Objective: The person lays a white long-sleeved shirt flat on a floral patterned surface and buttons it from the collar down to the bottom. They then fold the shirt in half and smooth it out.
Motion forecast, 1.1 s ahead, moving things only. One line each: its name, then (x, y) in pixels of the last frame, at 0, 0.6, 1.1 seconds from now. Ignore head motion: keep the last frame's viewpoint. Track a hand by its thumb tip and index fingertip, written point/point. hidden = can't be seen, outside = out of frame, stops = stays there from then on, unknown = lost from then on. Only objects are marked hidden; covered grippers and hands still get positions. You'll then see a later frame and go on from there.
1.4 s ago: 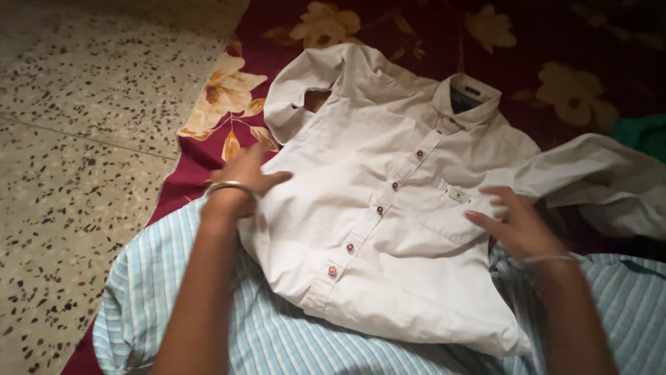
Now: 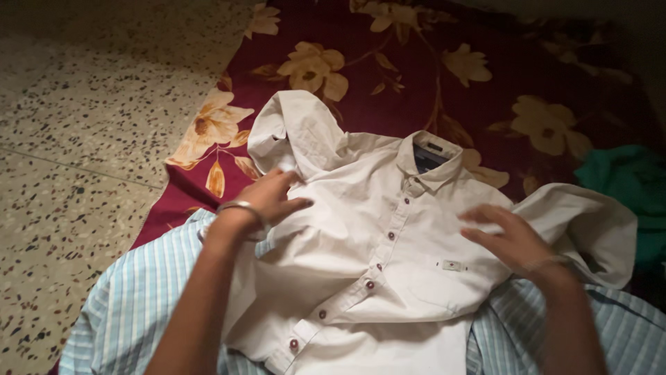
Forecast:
left hand: (310, 205)/(300, 184) (314, 210)/(286, 188) (298, 205)/(296, 197)
right hand: (463, 232)/(464, 222) (449, 226)/(487, 192) (487, 204)/(494, 199)

